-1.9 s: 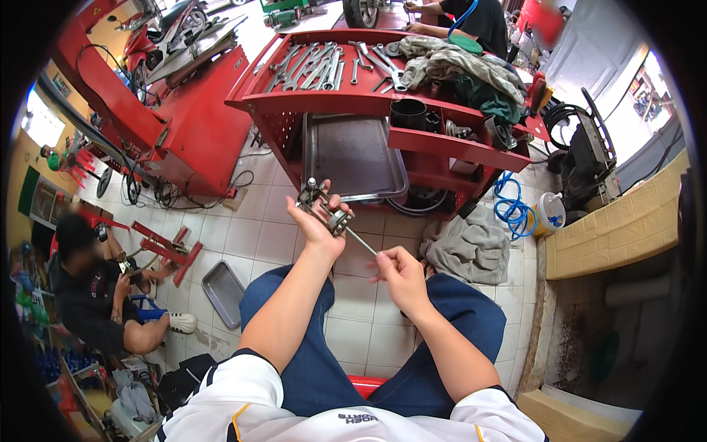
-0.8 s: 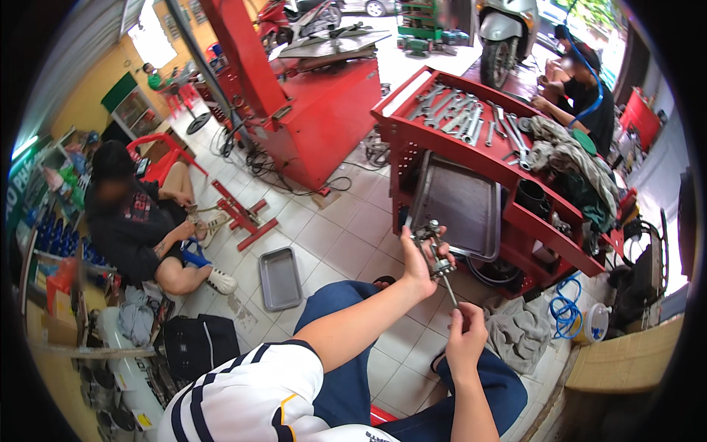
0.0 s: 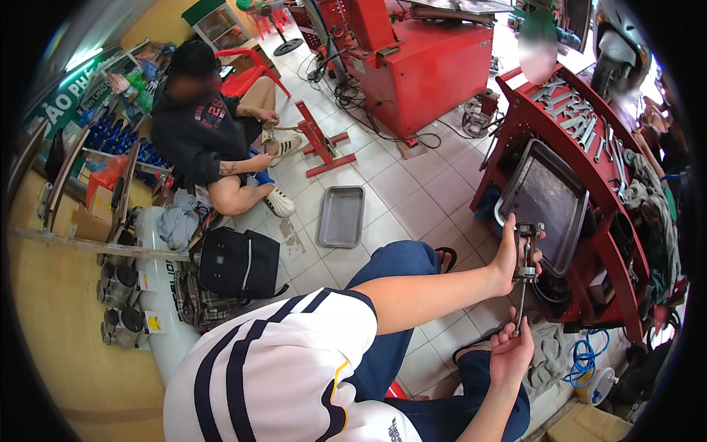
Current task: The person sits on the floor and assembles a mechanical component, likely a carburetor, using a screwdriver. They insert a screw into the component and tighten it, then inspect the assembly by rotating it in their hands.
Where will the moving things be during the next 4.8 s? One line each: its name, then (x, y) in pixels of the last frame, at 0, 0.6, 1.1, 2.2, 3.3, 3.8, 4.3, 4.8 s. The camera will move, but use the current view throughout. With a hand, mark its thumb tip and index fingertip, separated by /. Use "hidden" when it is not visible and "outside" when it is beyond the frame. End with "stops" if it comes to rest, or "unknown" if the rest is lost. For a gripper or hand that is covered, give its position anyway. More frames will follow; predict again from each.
metal ring puller tool with threaded rod: (526, 254) (528, 253) (527, 259) (520, 257) (522, 267) (513, 262) (513, 273) (512, 274)
left hand: (510, 210)/(543, 235) (512, 212)/(546, 238) (513, 216)/(546, 244) (509, 216)/(541, 245) (516, 223)/(544, 256) (511, 222)/(533, 253) (518, 233)/(527, 263) (520, 232)/(529, 264)
right hand: (527, 316)/(519, 308) (528, 314)/(520, 315) (520, 313)/(515, 322) (513, 310)/(512, 314) (508, 310)/(500, 313) (500, 300)/(502, 301) (498, 301)/(506, 303) (498, 303)/(517, 296)

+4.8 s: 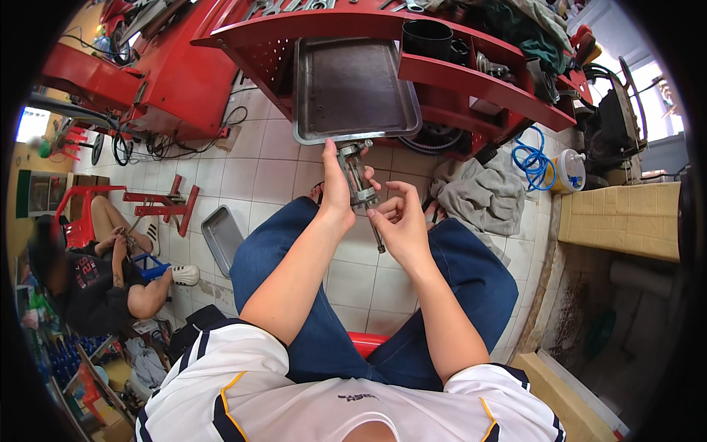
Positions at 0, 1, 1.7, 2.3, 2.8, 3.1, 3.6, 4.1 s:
metal ring puller tool with threaded rod: (357, 178) (330, 155) (353, 165) (400, 213) (387, 191) (389, 199) (376, 190) (377, 194)
small steel bolt: hidden hidden (431, 156) (415, 192) (441, 179) (413, 191) (409, 181) (413, 184)
small steel bolt: hidden hidden hidden hidden (370, 200) (379, 221) (361, 211) (362, 215)
left hand: (325, 139)/(369, 152) (285, 118)/(358, 124) (322, 174)/(391, 147) (394, 241)/(421, 174) (413, 218)/(411, 168) (408, 202)/(407, 187) (403, 192)/(399, 183) (404, 197)/(399, 185)
right hand: (370, 213)/(386, 188) (323, 122)/(321, 116) (435, 151)/(430, 144) (420, 186)/(411, 185) (451, 169)/(436, 170) (418, 179)/(401, 182) (424, 183)/(420, 169) (420, 187)/(418, 175)

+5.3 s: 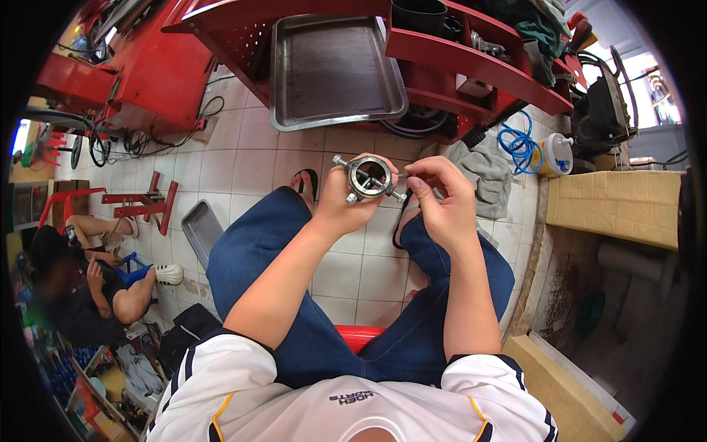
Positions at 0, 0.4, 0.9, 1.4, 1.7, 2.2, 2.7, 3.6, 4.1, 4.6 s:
metal ring puller tool with threaded rod: (369, 177) (366, 172) (386, 175) (389, 181) (381, 181) (371, 185) (366, 181) (360, 167) (330, 158) (377, 168)
small steel bolt: (402, 175) (403, 173) (410, 169) (412, 164) (405, 169) (396, 163) (392, 160) (371, 144) hidden hidden
small steel bolt: (352, 198) (348, 191) (371, 186) (380, 203) (372, 203) (366, 213) (360, 208) (362, 194) (410, 151) (407, 153)
left hand: (388, 189)/(392, 175) (393, 178)/(392, 172) (391, 190)/(400, 166) (407, 200)/(401, 153) (397, 195)/(398, 166) (375, 182)/(383, 164) (380, 179)/(378, 167) (370, 171)/(361, 152) (348, 147)/(345, 135) (385, 178)/(377, 168)
right hand: (409, 179)/(410, 170) (411, 177)/(414, 167) (420, 167)/(422, 160) (428, 163)/(427, 156) (416, 168)/(416, 160) (417, 165)/(404, 198) (397, 185)/(393, 190) (360, 196)/(376, 204) (403, 164)/(396, 164) (400, 159)/(396, 160)

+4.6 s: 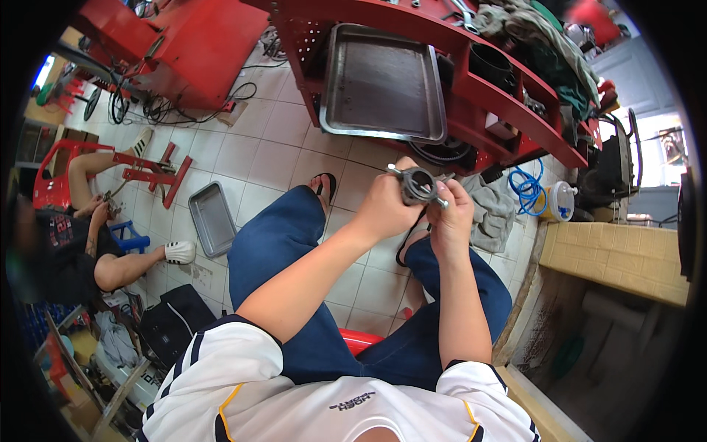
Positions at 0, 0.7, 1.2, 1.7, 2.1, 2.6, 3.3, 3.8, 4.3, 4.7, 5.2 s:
metal ring puller tool with threaded rod: (418, 186) (405, 160) (401, 156) (403, 166) (401, 179) (401, 189) stops
left hand: (422, 195)/(418, 185) (411, 168)/(403, 160) (412, 164)/(403, 157) (414, 173)/(403, 161) (415, 184)/(407, 175) (422, 192)/(410, 178) (419, 189)/(411, 180) stops
right hand: (438, 182)/(432, 182) (357, 121)/(363, 113) (358, 113)/(363, 111) (457, 153)/(444, 169) (448, 178)/(429, 203) (434, 199)/(427, 199) (437, 197)/(431, 199) (432, 200)/(430, 192) (437, 202)/(431, 195) (434, 203)/(429, 196) (431, 205)/(426, 204)

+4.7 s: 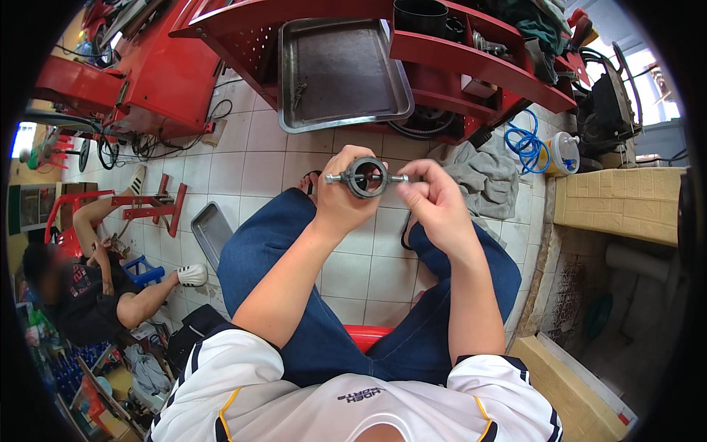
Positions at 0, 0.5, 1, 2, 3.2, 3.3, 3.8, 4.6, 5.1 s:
left hand: (384, 168)/(371, 162) (384, 169)/(372, 162) (385, 173)/(372, 162) (386, 173)/(370, 159) (380, 162)/(352, 152) (381, 164)/(353, 154) (379, 163)/(350, 155) stops
right hand: (401, 185)/(399, 177) (398, 187)/(396, 186) (399, 185)/(397, 175) (403, 185)/(400, 166) (368, 210)/(368, 201) (366, 210)/(367, 200) (367, 212)/(370, 205) (364, 216)/(368, 214) (366, 216)/(370, 216)

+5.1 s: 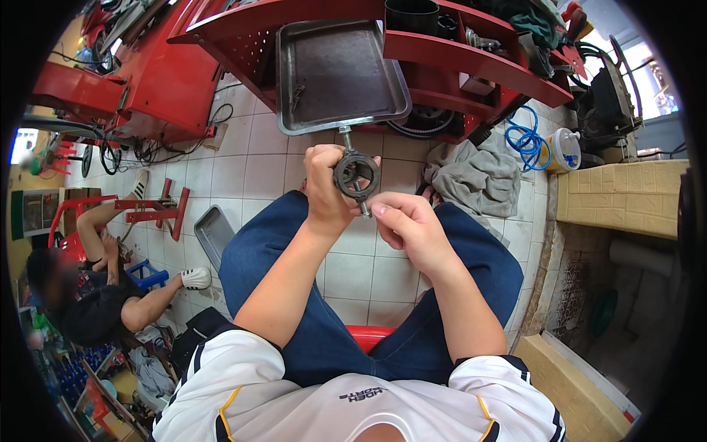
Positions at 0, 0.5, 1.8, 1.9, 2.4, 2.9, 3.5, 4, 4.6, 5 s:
metal ring puller tool with threaded rod: (357, 176) (359, 178) (364, 177) (365, 176) (364, 175) (368, 173) (371, 177) (372, 168) (368, 169) (345, 157)
left hand: (377, 162)/(346, 157) (380, 163)/(349, 158) (382, 163)/(352, 157) (383, 163)/(352, 158) (382, 163)/(353, 157) (387, 166)/(357, 160) (388, 166)/(361, 161) (382, 163)/(358, 158) (380, 161)/(355, 158) (372, 151)/(338, 149)
right hand: (364, 214)/(369, 214) (364, 213)/(364, 212) (363, 221)/(368, 221) (364, 218)/(369, 220) (364, 215)/(373, 218) (370, 213)/(364, 216) (367, 215)/(383, 225) (372, 211)/(394, 215) (375, 211)/(391, 216) (377, 220)/(378, 219)

